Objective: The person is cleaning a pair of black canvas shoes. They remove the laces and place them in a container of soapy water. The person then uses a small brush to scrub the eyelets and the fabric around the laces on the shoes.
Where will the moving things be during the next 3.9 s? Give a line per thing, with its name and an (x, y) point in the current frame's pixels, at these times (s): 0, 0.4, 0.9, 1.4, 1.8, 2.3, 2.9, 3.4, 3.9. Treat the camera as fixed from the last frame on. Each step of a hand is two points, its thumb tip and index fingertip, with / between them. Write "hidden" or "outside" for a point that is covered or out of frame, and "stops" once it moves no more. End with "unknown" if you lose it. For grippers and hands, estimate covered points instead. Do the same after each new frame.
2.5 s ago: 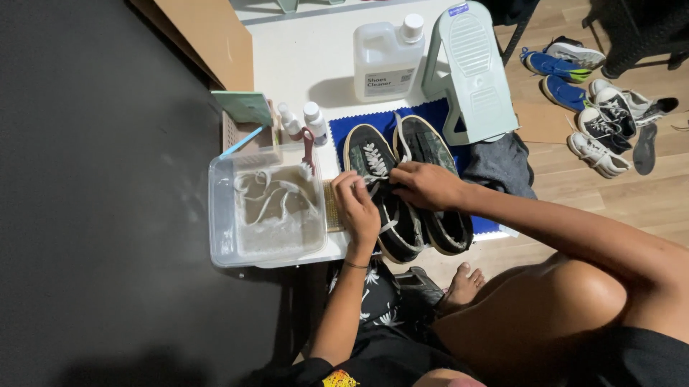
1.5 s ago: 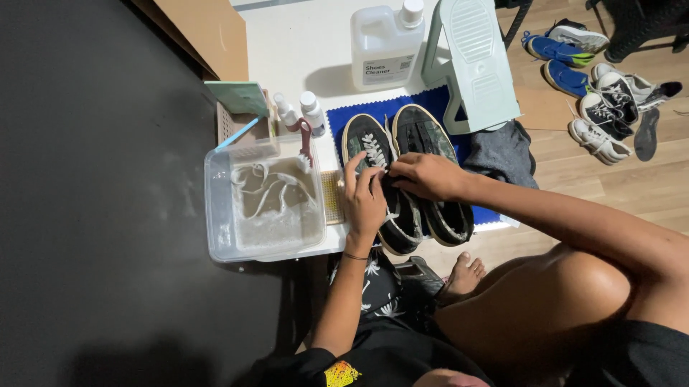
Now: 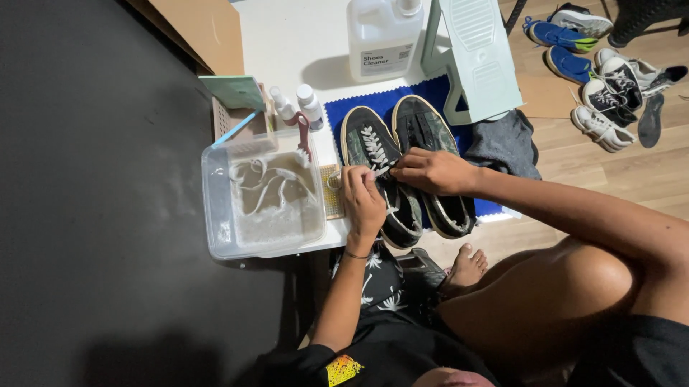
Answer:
white shoelace: (375, 161) (374, 160) (376, 159) (383, 172) (375, 160) (371, 153) stops
left hand: (368, 171)/(372, 176) (382, 169)/(381, 178) (370, 169)/(365, 155) (472, 202)/(488, 182) (373, 175)/(374, 160) (384, 182)/(367, 148) (372, 173)/(368, 157) (369, 173)/(370, 158) (369, 174)/(371, 164)
right hand: (404, 175)/(398, 176) (399, 177)/(399, 178) (401, 173)/(401, 168) (431, 72)/(426, 63) (389, 152)/(380, 152) (377, 166)/(372, 159) (379, 158)/(382, 153) (381, 154)/(379, 151) (383, 158)/(376, 155)

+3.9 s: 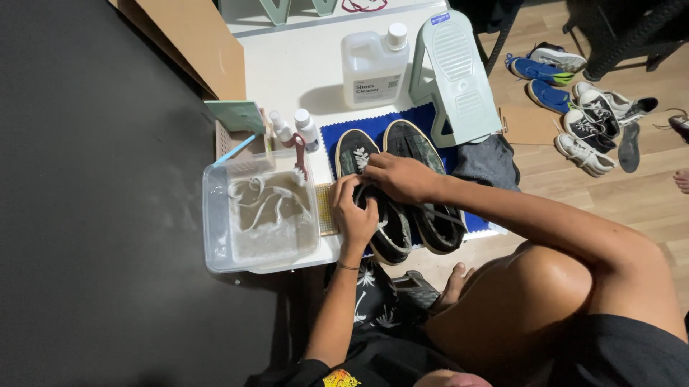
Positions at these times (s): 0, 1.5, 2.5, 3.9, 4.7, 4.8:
left hand: (365, 193)/(367, 184) (363, 197)/(368, 190) (367, 197)/(369, 190) (353, 191)/(362, 198) (360, 185)/(364, 189) (361, 181)/(366, 186)
right hand: (378, 178)/(372, 175) (404, 150)/(404, 142) (385, 179)/(376, 170) (372, 194)/(389, 192) (379, 185)/(388, 187) (379, 183)/(389, 187)

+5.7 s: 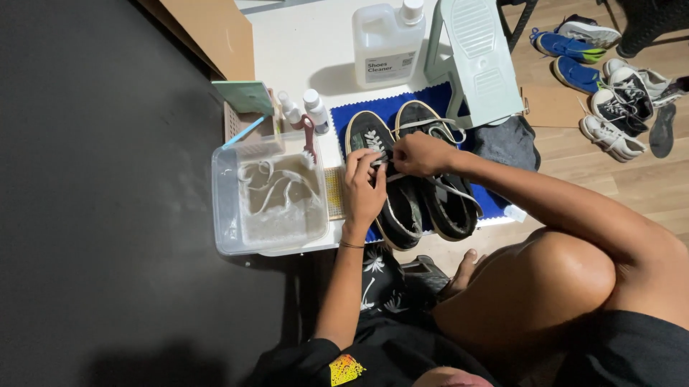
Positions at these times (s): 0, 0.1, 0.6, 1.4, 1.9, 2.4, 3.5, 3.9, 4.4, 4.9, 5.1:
left hand: (381, 164)/(380, 159) (378, 162)/(380, 165) (395, 166)/(384, 157) (381, 163)/(375, 152) (360, 171)/(357, 170) (386, 168)/(381, 172) (380, 165)/(378, 171) (392, 165)/(381, 164) (386, 165)/(389, 167) (373, 173)/(364, 150) (381, 168)/(375, 153)

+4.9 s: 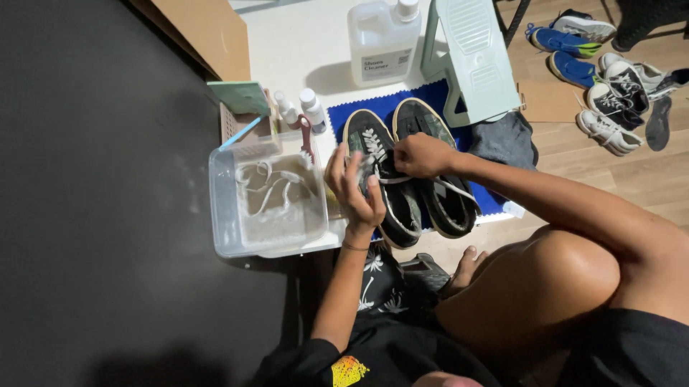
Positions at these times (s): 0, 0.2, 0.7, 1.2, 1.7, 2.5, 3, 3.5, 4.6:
left hand: (374, 174)/(364, 151) (381, 168)/(375, 154) (355, 167)/(358, 159) (383, 161)/(383, 169) (378, 161)/(380, 172) (378, 172)/(376, 177) (381, 174)/(375, 178) (368, 179)/(366, 176) (376, 172)/(370, 183)
right hand: (398, 167)/(405, 167) (395, 169)/(404, 169) (388, 163)/(386, 155) (387, 158)/(388, 153) (384, 158)/(387, 153) (379, 168)/(380, 157) (384, 165)/(384, 156) (387, 158)/(381, 152) (391, 145)/(394, 139)

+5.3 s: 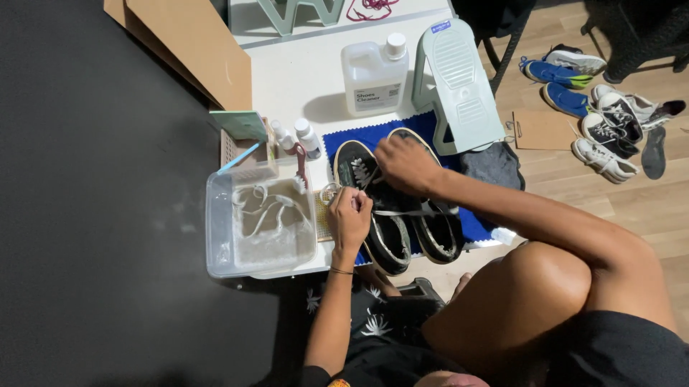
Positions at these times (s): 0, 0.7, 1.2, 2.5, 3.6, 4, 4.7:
white shoelace: (365, 181) (364, 179) (363, 177) (364, 176) (365, 169) stops
left hand: (363, 194)/(360, 205) (363, 195)/(358, 206) (362, 194)/(359, 205) (360, 187)/(362, 178) (362, 186)/(360, 193) stops
right hand: (383, 162)/(382, 155) (380, 167)/(377, 160) (375, 182)/(373, 177) (377, 189)/(388, 186) (373, 169)/(377, 165) stops

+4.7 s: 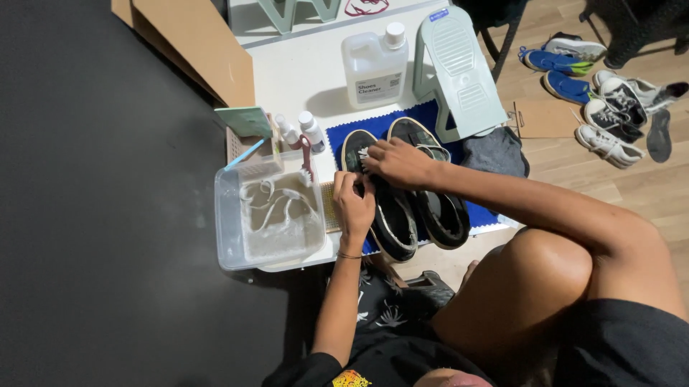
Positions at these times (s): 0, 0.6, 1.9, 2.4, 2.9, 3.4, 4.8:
white shoelace: (369, 161) (368, 161) (377, 155) (388, 157) (377, 155) (373, 162) (372, 165)
left hand: (363, 177)/(363, 185) (364, 179)/(362, 184) (362, 180)/(364, 188) (362, 179)/(363, 188) (365, 180)/(369, 168) (357, 178)/(359, 176) (374, 177)/(369, 169)
right hand: (373, 169)/(374, 164) (375, 166)/(377, 162) (379, 158)/(381, 152) (423, 112)/(425, 109) (378, 182)/(389, 179) (387, 181)/(397, 182) (386, 178)/(394, 182)

